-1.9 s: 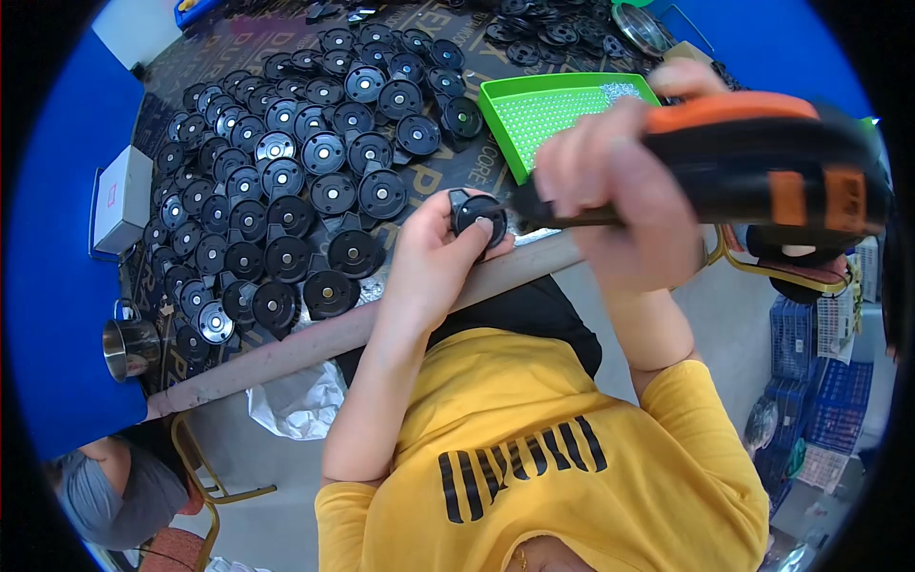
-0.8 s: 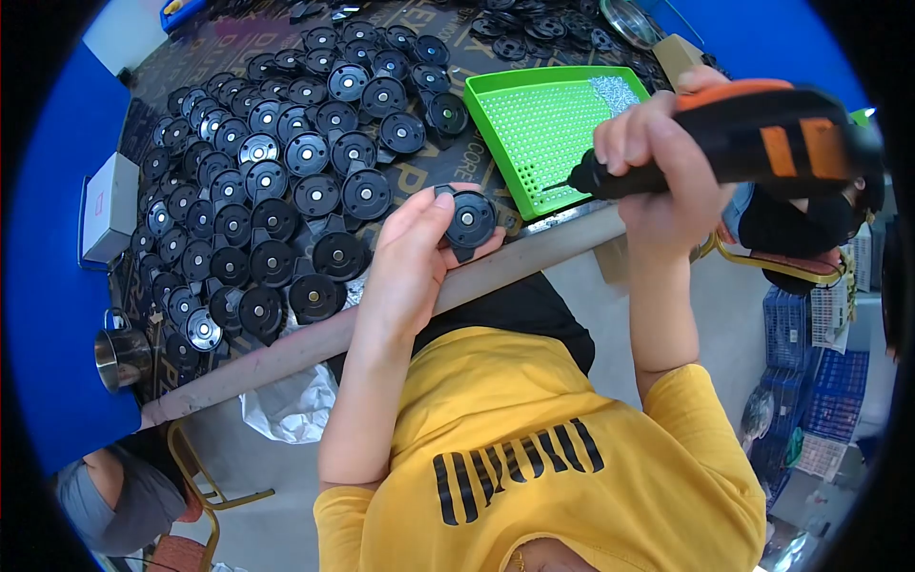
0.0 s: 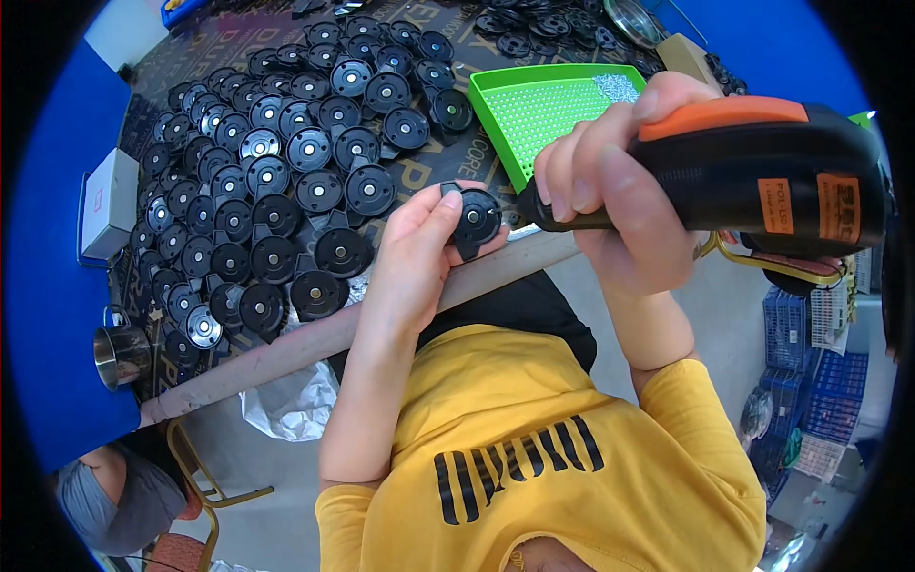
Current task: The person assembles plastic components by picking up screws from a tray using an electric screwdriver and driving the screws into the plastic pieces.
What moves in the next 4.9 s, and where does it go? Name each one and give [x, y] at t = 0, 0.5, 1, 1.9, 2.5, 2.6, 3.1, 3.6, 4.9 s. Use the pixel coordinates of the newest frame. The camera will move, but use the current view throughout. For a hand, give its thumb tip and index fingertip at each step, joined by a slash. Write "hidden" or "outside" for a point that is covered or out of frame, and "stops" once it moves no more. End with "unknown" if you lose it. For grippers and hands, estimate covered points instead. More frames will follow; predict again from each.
black and orange electric screwdriver: [722, 174] [717, 186] [740, 167] [705, 143] [725, 231] [713, 228] [698, 219] [686, 211] [706, 196]
left hand: [452, 188]/[481, 191] [450, 188]/[482, 192] [448, 185]/[475, 188] [450, 187]/[481, 188] [459, 189]/[486, 188] [459, 189]/[485, 185] [459, 192]/[485, 188] [456, 195]/[481, 195] [340, 287]/[327, 276]
right hand: [612, 162]/[642, 99] [552, 180]/[595, 139] [660, 141]/[697, 83] [621, 130]/[642, 93] [630, 212]/[674, 147] [613, 213]/[657, 148] [571, 203]/[612, 142] [524, 206]/[555, 172] [614, 182]/[649, 142]

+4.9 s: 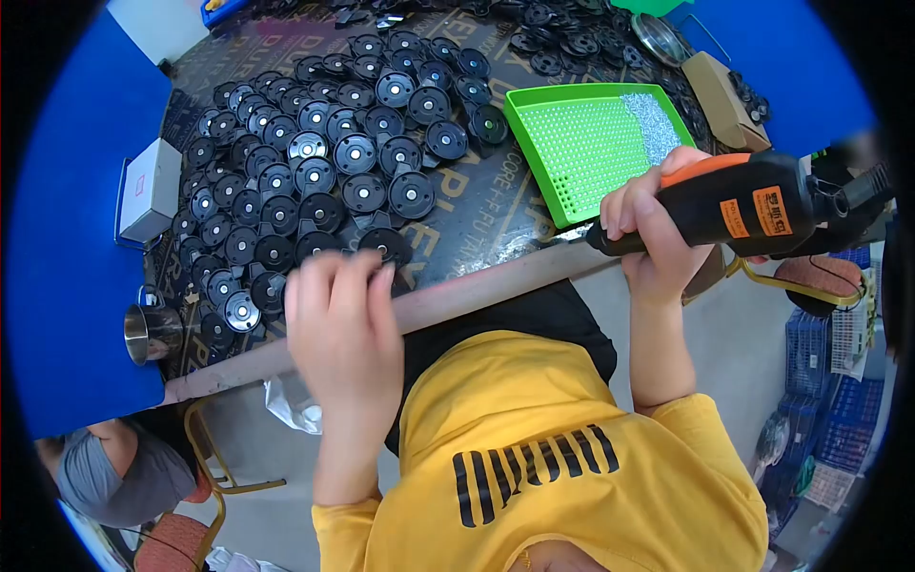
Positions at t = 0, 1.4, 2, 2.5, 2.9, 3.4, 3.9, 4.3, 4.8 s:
black and orange electric screwdriver: [715, 207] [719, 159] [749, 201] [717, 191] [709, 195] [718, 195] [728, 163] [717, 148] [709, 136]
round black plastic piece: [410, 194] [514, 221] [514, 227] [513, 230] [509, 230] [507, 228] [502, 220] stops
left hand: [383, 278]/[372, 268] [520, 217]/[518, 208] [522, 224]/[520, 225] [520, 228]/[516, 234] [518, 227]/[515, 230] [514, 224]/[515, 221] [509, 214]/[509, 197] stops
right hand: [633, 194]/[664, 159] [625, 152]/[650, 117] [711, 182]/[731, 123] [629, 176]/[664, 120] [591, 190]/[636, 138] [623, 182]/[662, 119] [654, 147]/[685, 113] [648, 134]/[667, 101] [637, 128]/[655, 95]

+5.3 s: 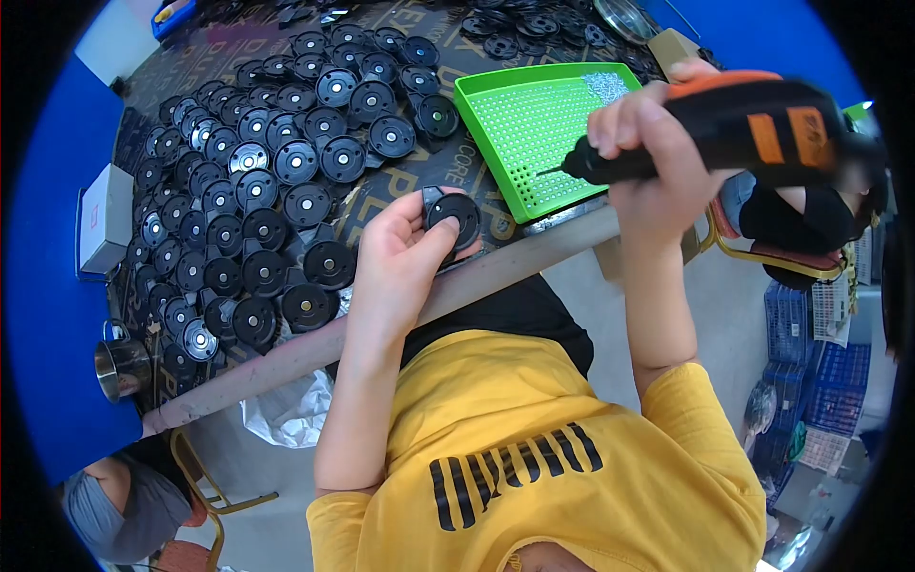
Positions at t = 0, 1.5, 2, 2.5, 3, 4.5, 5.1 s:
black and orange electric screwdriver: [722, 134] [700, 240] [729, 166] [699, 149] [738, 184] [672, 249] [729, 265]
round black plastic piece: [452, 220] [451, 228] [449, 217] [450, 217] [453, 217] [452, 217] [481, 253]
left hand: [456, 219]/[463, 197] [455, 224]/[463, 211] [449, 210]/[460, 197] [424, 195]/[454, 191] [432, 197]/[459, 193] [428, 203]/[454, 201] [454, 248]/[474, 230]
right hand: [644, 113]/[672, 70] [577, 185]/[615, 130] [640, 146]/[679, 98] [602, 148]/[625, 102] [696, 157]/[716, 95] [517, 222]/[572, 154] [667, 245]/[702, 163]

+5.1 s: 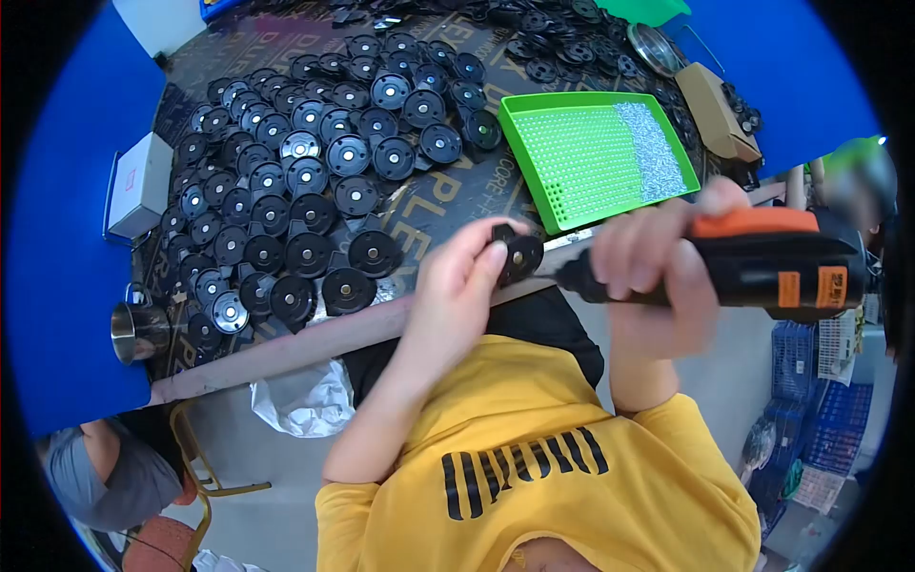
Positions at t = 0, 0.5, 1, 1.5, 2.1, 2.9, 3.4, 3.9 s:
black and orange electric screwdriver: [729, 266] [713, 212] [713, 218] [746, 224] [706, 135] [732, 173] [705, 175] [702, 179]
round black plastic piece: [373, 253] [373, 253] [373, 253] [450, 243] [515, 241] [510, 230] stops
left hand: [494, 249]/[512, 235] [308, 370]/[298, 357] [350, 276]/[338, 252] [450, 247]/[446, 216] [512, 242]/[510, 213] [517, 227]/[522, 209] [520, 229]/[525, 213] [520, 230]/[527, 219]
right hand: [681, 248]/[711, 186] [631, 221]/[680, 165] [633, 213]/[674, 173] [670, 214]/[714, 174] [629, 129]/[656, 97] [670, 155]/[688, 142] [612, 168]/[653, 94] [574, 176]/[614, 121]

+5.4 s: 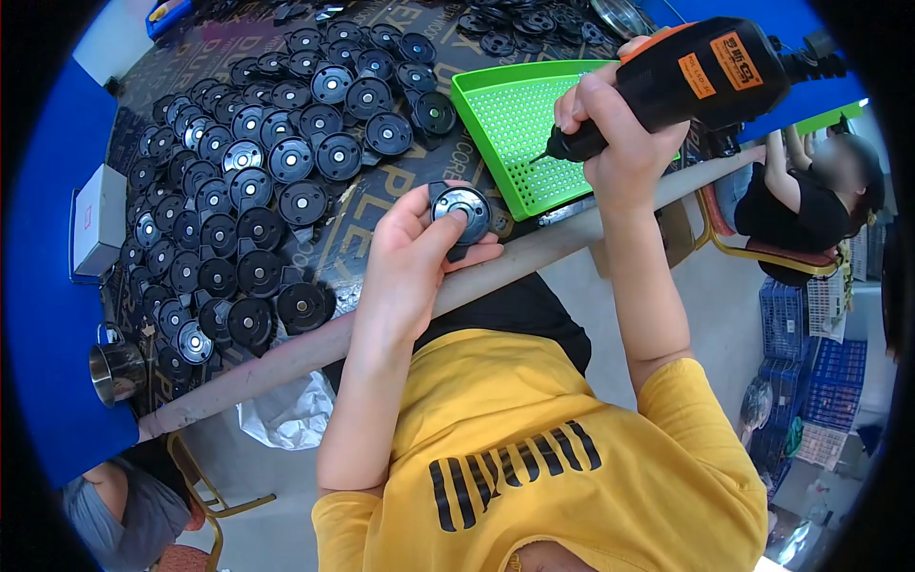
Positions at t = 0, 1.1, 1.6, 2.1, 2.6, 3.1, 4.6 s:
black and orange electric screwdriver: [672, 86] [692, 151] [687, 159] [723, 141] [686, 111] [716, 131] [668, 175]
left hand: [463, 211]/[469, 196] [464, 211]/[472, 193] [465, 211]/[471, 196] [459, 204]/[465, 186] [433, 192]/[465, 185] stops
right hand: [589, 84]/[617, 50] [577, 158]/[617, 67] [531, 165]/[572, 109] [644, 123]/[686, 71] [601, 107]/[629, 66] [643, 111]/[679, 72] [507, 191]/[545, 138]

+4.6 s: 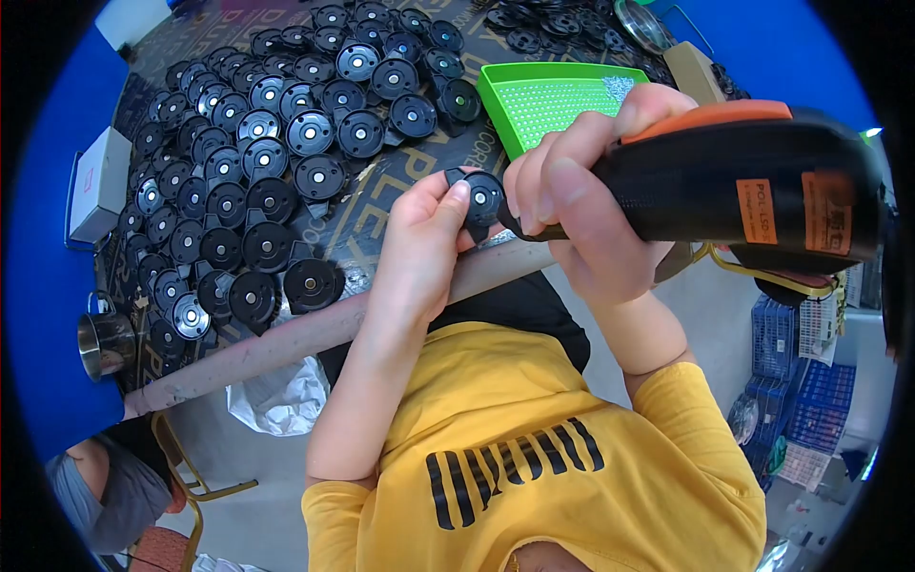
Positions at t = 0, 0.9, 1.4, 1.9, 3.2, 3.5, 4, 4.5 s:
black and orange electric screwdriver: [708, 179] [700, 194] [758, 202] [715, 127] [695, 113] [681, 110] [670, 111] [723, 142]
round black plastic piece: [312, 285] [312, 285] [324, 285] [395, 266] [470, 212] [469, 214] [465, 215] [464, 207]
left hand: [462, 182]/[488, 177] [297, 393]/[293, 390] [322, 289]/[296, 262] [396, 270]/[380, 243] [479, 210]/[483, 193] [478, 212]/[483, 195] [475, 214]/[480, 196] [472, 203]/[474, 184]
right hand: [551, 179]/[602, 130] [761, 260]/[670, 135] [821, 275]/[758, 133] [751, 155]/[658, 78] [603, 139]/[511, 62] [645, 154]/[521, 64] [721, 157]/[542, 68] [779, 177]/[692, 85]

